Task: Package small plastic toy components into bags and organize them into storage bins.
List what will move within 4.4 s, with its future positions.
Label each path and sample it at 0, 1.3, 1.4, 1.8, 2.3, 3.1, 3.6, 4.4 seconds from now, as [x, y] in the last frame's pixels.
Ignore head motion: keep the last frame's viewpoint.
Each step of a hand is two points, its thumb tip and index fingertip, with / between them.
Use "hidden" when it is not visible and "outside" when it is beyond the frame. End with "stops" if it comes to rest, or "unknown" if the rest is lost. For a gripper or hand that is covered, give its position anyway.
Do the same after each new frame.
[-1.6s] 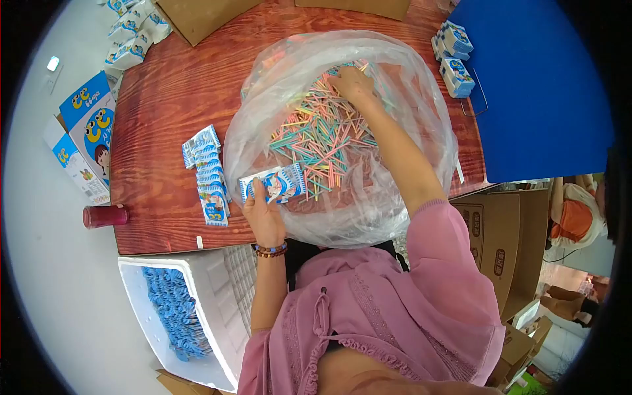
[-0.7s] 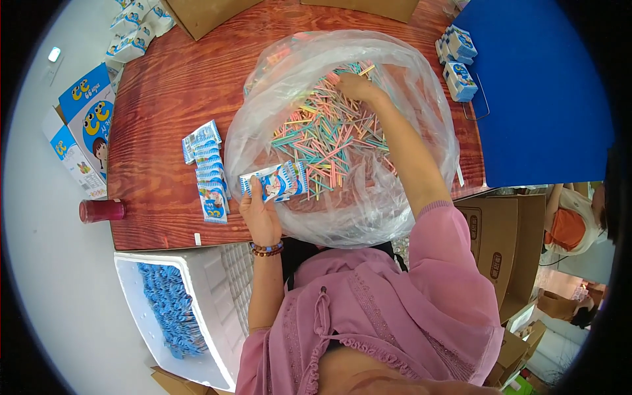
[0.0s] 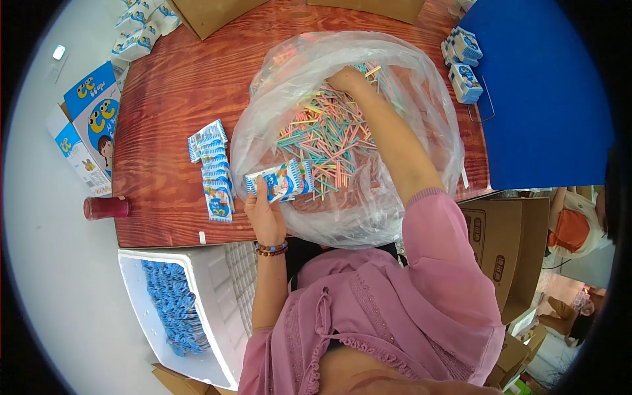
blue and white printed pouch: [274, 183] [280, 179] [285, 176] [291, 172] [293, 174] [286, 175] [287, 175] [282, 176]
bunch of pink plastic sticks: hidden [352, 105] [352, 112] [330, 144] hidden hidden hidden hidden
pink plastic stick: hidden hidden hidden hidden hidden hidden [355, 94] [319, 136]
left hand: [254, 186]/[260, 180] [267, 176]/[275, 175] [272, 170]/[281, 169] [276, 169]/[286, 167] [279, 167]/[291, 162] [269, 176]/[281, 171] [269, 173]/[281, 171] [264, 174]/[276, 165]
right hand: [320, 79]/[323, 73] [344, 105]/[336, 105] [347, 107]/[335, 106] [332, 139]/[323, 137] [314, 162]/[305, 150] [346, 102]/[353, 103] [352, 103]/[355, 106] [318, 138]/[321, 136]

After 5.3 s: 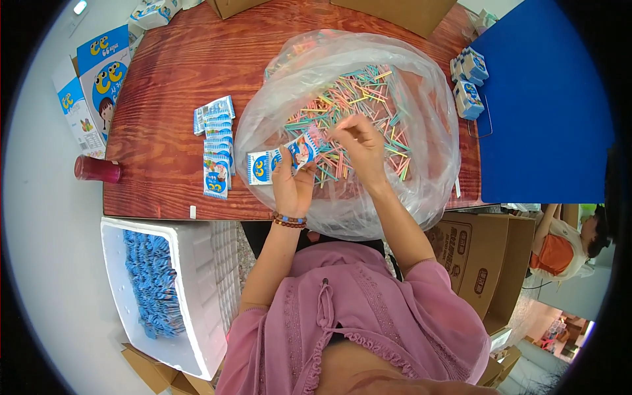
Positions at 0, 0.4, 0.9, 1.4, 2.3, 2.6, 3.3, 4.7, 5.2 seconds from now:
blue and white printed pouch: [298, 152] [286, 152] [288, 154] [284, 153] [286, 156] [282, 158] [268, 159] [217, 185] [217, 185]
blue and white printed pouch: [264, 167] [264, 167] [264, 167] [264, 167] [264, 167] [264, 167] [264, 167] [287, 158] [294, 165]
pink plastic stick: hidden [343, 131] [326, 119] hidden hidden hidden hidden hidden hidden
pink plastic stick: hidden hidden hidden hidden [333, 127] [306, 135] hidden hidden hidden
left hand: [280, 149]/[294, 143] [267, 153]/[279, 147] [270, 152]/[283, 146] [264, 153]/[280, 143] [266, 157]/[280, 148] [261, 157]/[277, 148] [245, 169]/[252, 148] [276, 164]/[263, 154] [279, 159]/[280, 155]
right hand: [338, 131]/[341, 128] [344, 137]/[345, 135] [328, 125]/[327, 123] [308, 150]/[300, 140] [330, 135]/[327, 123] [308, 141]/[306, 135] [283, 142]/[279, 138] [299, 155]/[302, 147] [304, 161]/[304, 160]

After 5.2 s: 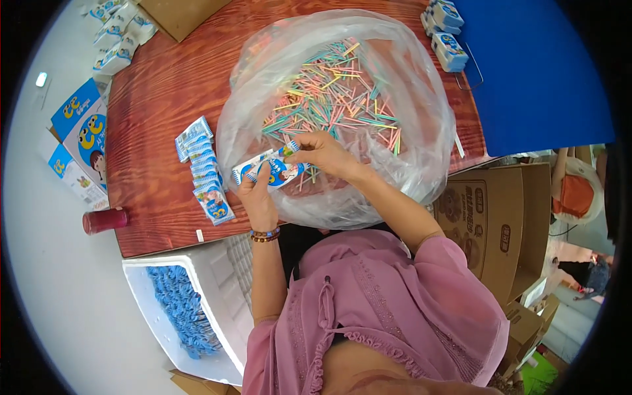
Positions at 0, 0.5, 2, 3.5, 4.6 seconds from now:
blue and white printed pouch: [279, 169] [290, 170] [256, 171] [266, 180] [279, 179]
bunch of multicolored plastic sticks: hidden hidden hidden [338, 86] [332, 105]
left hand: [266, 165]/[266, 160] [269, 164]/[271, 160] [243, 171]/[248, 165] [252, 177]/[256, 170] [262, 176]/[265, 169]
right hand: [290, 161]/[291, 159] [307, 153]/[309, 157] [279, 128]/[282, 118] [329, 97]/[323, 94] [326, 107]/[322, 105]

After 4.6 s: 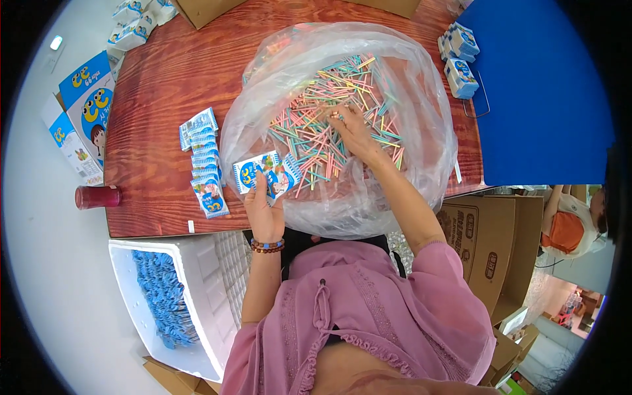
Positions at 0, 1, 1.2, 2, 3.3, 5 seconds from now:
blue and white printed pouch: [275, 182] [279, 166] [293, 169] [294, 140] [256, 152] [210, 207]
bunch of multicolored plastic sticks: [337, 116] [333, 110] [332, 113] [352, 113] hidden hidden
left hand: [259, 177]/[262, 171] [258, 159]/[269, 156] [269, 159]/[280, 157] [272, 134]/[285, 127] [239, 156]/[256, 136] [247, 172]/[230, 161]
right hand: [331, 117]/[326, 114] [321, 97]/[314, 100] [332, 103]/[319, 105] [356, 99]/[340, 97] [275, 149]/[272, 145] [271, 149]/[272, 145]

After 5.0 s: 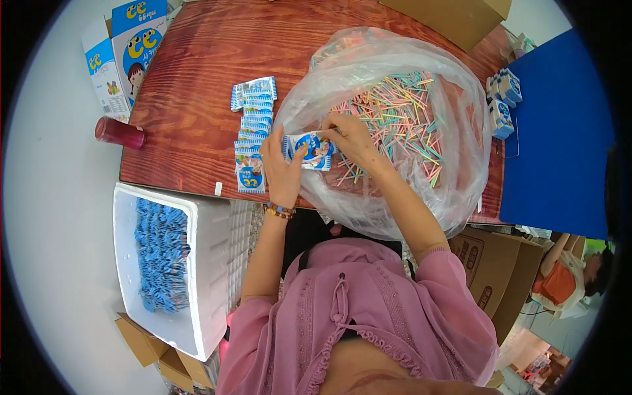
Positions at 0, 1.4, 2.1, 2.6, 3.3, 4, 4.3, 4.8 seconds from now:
blue and white printed pouch: [309, 149] [318, 148] [333, 155] [325, 158] [331, 160] [333, 160] [336, 160] [355, 142]
bunch of multicolored plastic sticks: hidden hidden hidden hidden [413, 92] [407, 112] [408, 113] [417, 115]
left hand: [298, 148]/[284, 133] [306, 139]/[310, 139] [317, 146]/[325, 147] [311, 150]/[317, 148] [315, 152]/[320, 147] [316, 151]/[322, 149] [319, 152]/[323, 147] [333, 132]/[339, 137]
right hand: [326, 133]/[327, 130] [359, 144]/[356, 137] [375, 151]/[367, 140] [386, 107]/[394, 100] [402, 100]/[398, 100] [397, 110]/[400, 108] [397, 110]/[396, 109] [419, 106]/[406, 101]

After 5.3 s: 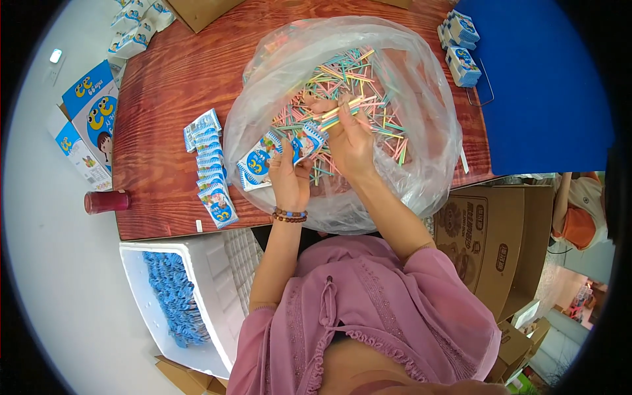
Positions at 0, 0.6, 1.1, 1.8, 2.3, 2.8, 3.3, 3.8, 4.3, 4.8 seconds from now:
blue and white printed pouch: [303, 144] [309, 140] [309, 137] [302, 141] [303, 140] [291, 133] [297, 143] [244, 194] [217, 202] [219, 205]
bunch of multicolored plastic sticks: [343, 112] [334, 119] [328, 122] hidden hidden hidden hidden hidden hidden hidden
left hand: [284, 141]/[292, 143] [288, 137]/[302, 136] [285, 136]/[298, 128] [282, 139]/[295, 130] [282, 139]/[295, 130] [273, 141]/[284, 126] [272, 150]/[265, 134] [242, 195]/[243, 188] [231, 216]/[209, 211] [229, 214]/[203, 213]
right hand: [347, 106]/[335, 101] [331, 121]/[318, 116] [340, 110]/[311, 100] [308, 122]/[290, 107] [308, 105]/[297, 93] [301, 135]/[297, 124] [327, 133]/[323, 128] [249, 186]/[263, 178] [219, 187]/[226, 183] [273, 145]/[276, 138]

